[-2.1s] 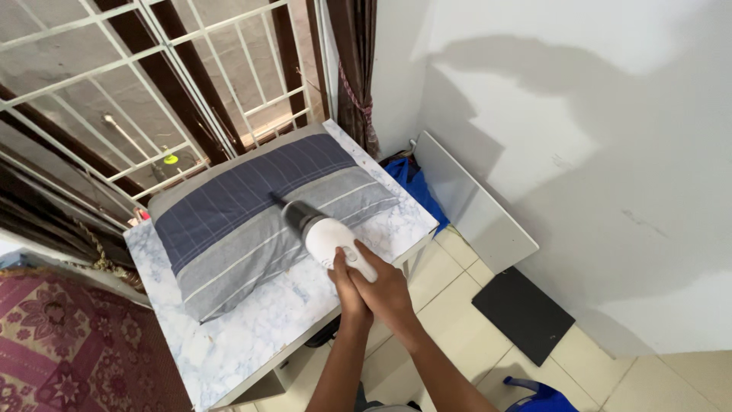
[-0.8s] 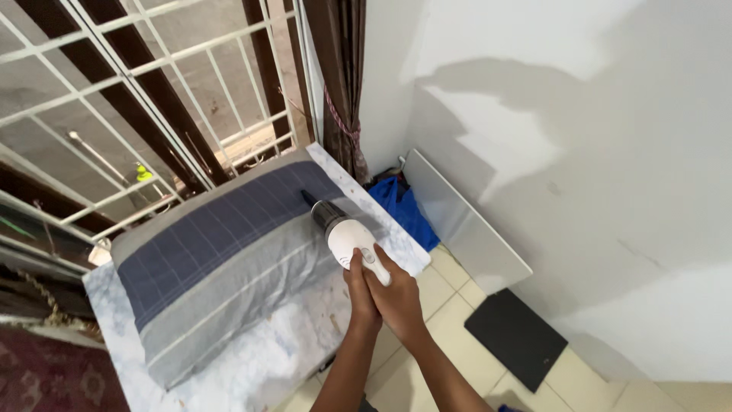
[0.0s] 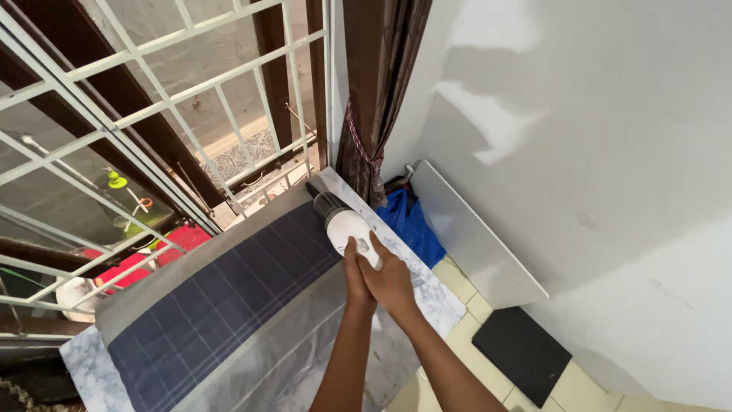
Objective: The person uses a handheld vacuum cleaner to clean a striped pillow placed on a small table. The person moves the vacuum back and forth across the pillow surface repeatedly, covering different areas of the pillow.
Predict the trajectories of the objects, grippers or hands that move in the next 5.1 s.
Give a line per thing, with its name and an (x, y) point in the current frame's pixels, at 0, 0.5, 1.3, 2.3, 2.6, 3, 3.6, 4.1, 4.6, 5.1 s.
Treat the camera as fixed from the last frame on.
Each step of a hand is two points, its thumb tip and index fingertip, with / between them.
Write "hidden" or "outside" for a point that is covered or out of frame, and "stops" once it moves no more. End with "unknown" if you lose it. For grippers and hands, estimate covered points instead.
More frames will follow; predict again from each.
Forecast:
white handheld vacuum cleaner: (343, 225) (347, 225) (476, 321) (385, 346) (439, 361) (347, 390) (465, 378) (422, 361) (413, 307) (349, 236)
left hand: (349, 241)/(365, 235) (352, 242)/(369, 237) (480, 338)/(481, 323) (399, 375)/(386, 352) (441, 393)/(442, 365) outside/(360, 398) (469, 406)/(462, 379) (430, 386)/(433, 361) (435, 337)/(425, 318) (354, 252)/(371, 247)
right hand: (361, 259)/(374, 235) (362, 259)/(378, 233) (508, 372)/(512, 335) outside/(431, 374) outside/(476, 399) outside/(407, 406) outside outside/(465, 382) (463, 357)/(464, 322) (363, 268)/(380, 241)

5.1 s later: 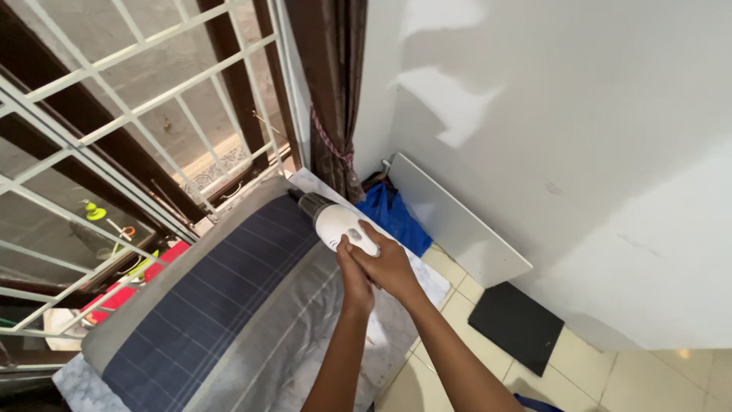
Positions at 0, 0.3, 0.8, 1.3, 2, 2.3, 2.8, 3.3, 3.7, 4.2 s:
white handheld vacuum cleaner: (334, 223) (349, 227) (375, 228) (359, 227) (352, 238) (367, 269) (407, 299) (332, 357) (330, 365) (466, 281)
left hand: (341, 238)/(358, 233) (335, 254)/(343, 248) (352, 259)/(350, 257) (374, 283)/(362, 265) (347, 267)/(356, 262) (381, 286)/(390, 282) (448, 327)/(432, 319) (375, 387)/(373, 364) (382, 385)/(359, 370) (493, 309)/(484, 297)
right hand: (351, 248)/(363, 222) (367, 265)/(369, 267) (394, 270)/(397, 266) (384, 272)/(387, 265) (377, 280)/(379, 271) (403, 312)/(404, 305) (441, 353)/(434, 327) (375, 406)/(370, 375) (382, 403)/(375, 373) (489, 327)/(485, 315)

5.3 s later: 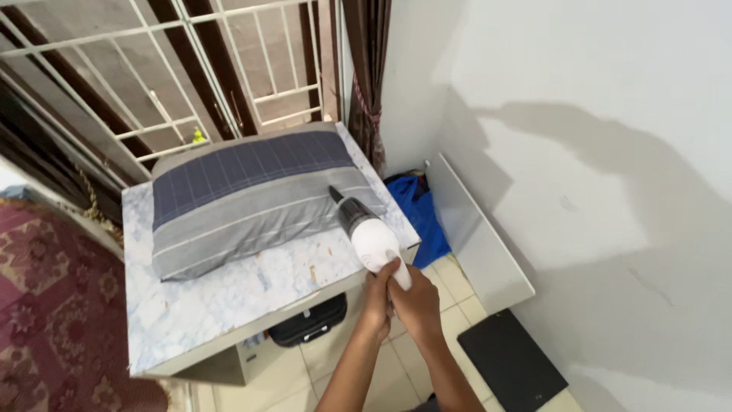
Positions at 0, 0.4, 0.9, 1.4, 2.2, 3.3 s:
white handheld vacuum cleaner: (369, 237) (365, 243) (333, 254) (394, 235) (322, 264) (301, 271)
left hand: (395, 265)/(394, 267) (381, 275)/(384, 265) (360, 276)/(359, 269) (405, 266)/(410, 261) (345, 297)/(342, 289) (324, 295)/(325, 284)
right hand: (389, 279)/(394, 278) (377, 289)/(388, 274) (361, 292)/(367, 276) (405, 284)/(411, 270) (345, 312)/(342, 308) (333, 309)/(331, 296)

